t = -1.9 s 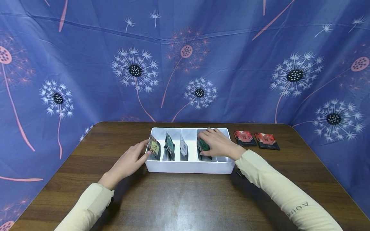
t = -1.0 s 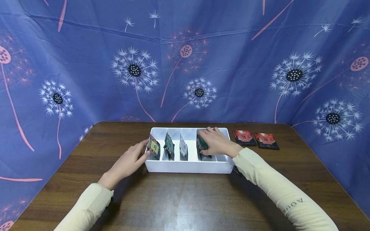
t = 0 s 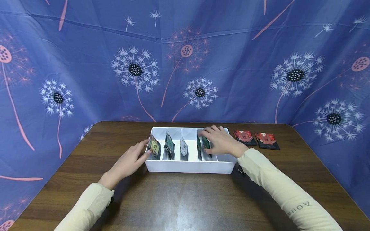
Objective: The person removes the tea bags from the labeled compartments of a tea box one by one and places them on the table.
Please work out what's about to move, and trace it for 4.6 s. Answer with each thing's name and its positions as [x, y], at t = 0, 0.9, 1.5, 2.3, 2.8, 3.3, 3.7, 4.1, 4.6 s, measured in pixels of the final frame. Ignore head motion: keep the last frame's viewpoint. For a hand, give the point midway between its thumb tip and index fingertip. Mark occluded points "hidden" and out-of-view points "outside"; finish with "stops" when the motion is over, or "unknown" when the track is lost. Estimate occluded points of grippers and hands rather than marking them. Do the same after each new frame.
green tea bag packet: [207, 146] [209, 146] [206, 145] [210, 134] [218, 129] [233, 126] [244, 133] [248, 145] [249, 154]
right hand: [204, 144] [209, 145] [211, 144] [217, 131] [228, 124] [242, 124] [251, 129] [254, 140] [254, 147]

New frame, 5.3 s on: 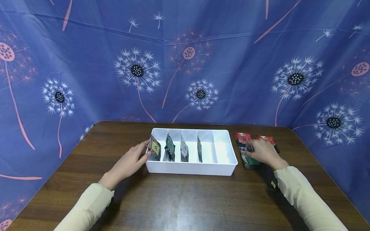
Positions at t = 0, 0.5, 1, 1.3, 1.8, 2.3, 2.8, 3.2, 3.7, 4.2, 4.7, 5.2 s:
right hand: [250, 152] [250, 152] [248, 144] [245, 142] [236, 140] [225, 144] [214, 147] [208, 148] [203, 147] [202, 146] [204, 147] [207, 146]

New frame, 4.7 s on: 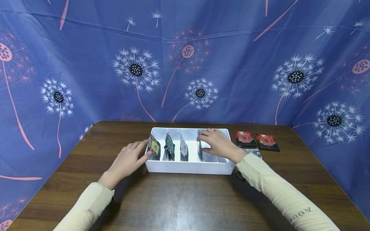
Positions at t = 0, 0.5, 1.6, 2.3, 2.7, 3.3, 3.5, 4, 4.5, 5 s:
green tea bag packet: [200, 150] [201, 146] [210, 137] [232, 129] [246, 132] [261, 143] [265, 147] [274, 154] [280, 157] [279, 160]
right hand: [203, 147] [206, 146] [218, 134] [242, 126] [256, 129] [271, 141] [275, 144] [283, 150] [284, 153] [279, 153]

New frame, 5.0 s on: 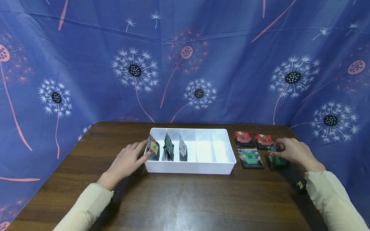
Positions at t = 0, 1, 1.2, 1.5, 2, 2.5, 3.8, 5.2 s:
right hand: [277, 152] [273, 155] [272, 153] [267, 148] [254, 144] [238, 143] [198, 148] [184, 147]

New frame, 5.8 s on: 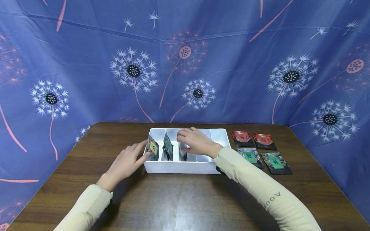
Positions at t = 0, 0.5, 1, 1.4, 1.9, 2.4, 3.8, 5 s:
white-grey tea bag packet: [183, 151] [184, 151] [184, 150] [186, 147] [187, 142] [192, 137] [238, 133] [251, 159]
right hand: [183, 148] [185, 149] [186, 149] [188, 146] [189, 140] [194, 134] [242, 131] [253, 161]

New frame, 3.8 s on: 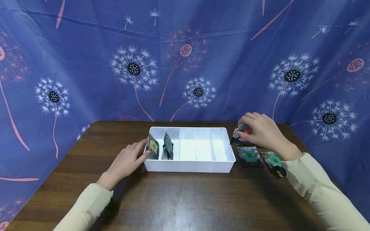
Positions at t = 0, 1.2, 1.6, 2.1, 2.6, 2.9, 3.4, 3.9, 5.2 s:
white-grey tea bag packet: [239, 133] [252, 158] [253, 167] [250, 177] [250, 183] [252, 186] [253, 187] [256, 185] [256, 185]
right hand: [243, 130] [253, 160] [254, 170] [252, 180] [251, 186] [252, 189] [251, 186] [249, 172] [232, 139]

